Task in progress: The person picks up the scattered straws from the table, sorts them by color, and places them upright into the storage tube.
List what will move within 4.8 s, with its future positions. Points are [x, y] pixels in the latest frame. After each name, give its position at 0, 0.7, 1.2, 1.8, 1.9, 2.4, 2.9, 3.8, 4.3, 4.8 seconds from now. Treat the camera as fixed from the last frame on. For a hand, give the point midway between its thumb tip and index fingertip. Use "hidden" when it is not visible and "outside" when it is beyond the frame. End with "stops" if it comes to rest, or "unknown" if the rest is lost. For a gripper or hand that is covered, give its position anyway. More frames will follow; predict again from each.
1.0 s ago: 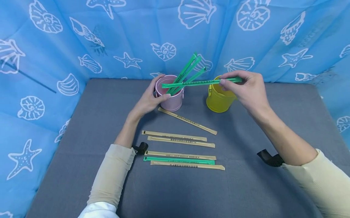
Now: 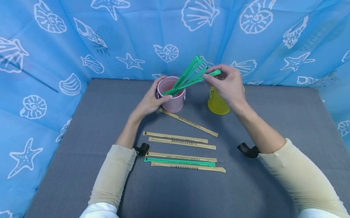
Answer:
right hand: [208, 74] [196, 72] [196, 73] [206, 73] [207, 74] [213, 88] [215, 112] [205, 148] [200, 160] [198, 163]

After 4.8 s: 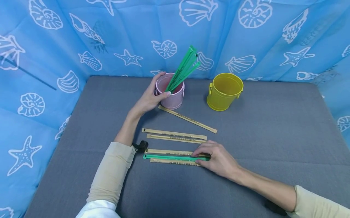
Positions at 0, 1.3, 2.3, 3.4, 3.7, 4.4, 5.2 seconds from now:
green wrapped straw: [178, 158] [178, 152] [184, 127] [195, 84] [197, 82] [190, 78] [186, 73]
right hand: [197, 160] [199, 152] [204, 126] [213, 83] [213, 79] [202, 71] [193, 66]

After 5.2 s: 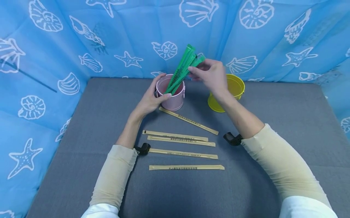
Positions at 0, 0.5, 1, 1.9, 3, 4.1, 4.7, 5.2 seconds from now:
green wrapped straw: [186, 74] [189, 79] [192, 80] stops
left hand: [172, 84] [171, 84] [169, 83] [164, 100] [172, 117] [173, 119] [173, 117] [175, 115]
right hand: [193, 67] [199, 73] [210, 76] [235, 79] [235, 82] stops

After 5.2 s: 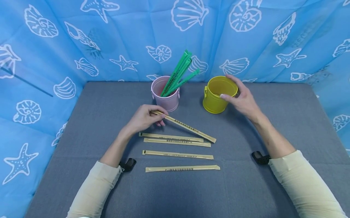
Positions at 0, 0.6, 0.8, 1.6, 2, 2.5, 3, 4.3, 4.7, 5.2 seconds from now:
tan paper-wrapped straw: [184, 125] [182, 109] [181, 105] [185, 90] [192, 89] [201, 89] [204, 86] stops
left hand: [170, 116] [164, 106] [164, 101] [172, 85] [181, 85] [192, 86] [201, 81] [199, 81] [196, 87] [187, 96]

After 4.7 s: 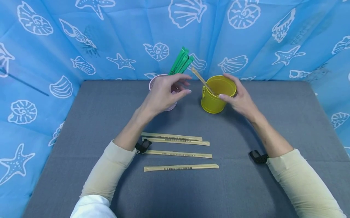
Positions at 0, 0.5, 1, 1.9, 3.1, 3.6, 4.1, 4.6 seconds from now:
tan paper-wrapped straw: [170, 136] [170, 136] [170, 136] [170, 136] [169, 136] [171, 136] [171, 128] [168, 126]
tan paper-wrapped straw: [176, 141] [176, 141] [176, 141] [176, 141] [177, 141] [178, 150] stops
left hand: [194, 86] [185, 95] [178, 111] [158, 124] [151, 134] [153, 134] [153, 128] [153, 119]

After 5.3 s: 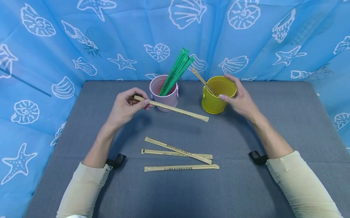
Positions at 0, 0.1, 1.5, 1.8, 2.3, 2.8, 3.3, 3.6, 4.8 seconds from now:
tan paper-wrapped straw: [171, 108] [171, 105] [185, 81] [190, 83] [198, 85] [202, 83] stops
left hand: [152, 100] [152, 98] [172, 76] [180, 76] [192, 80] [196, 77] [202, 79] [201, 79] [186, 107]

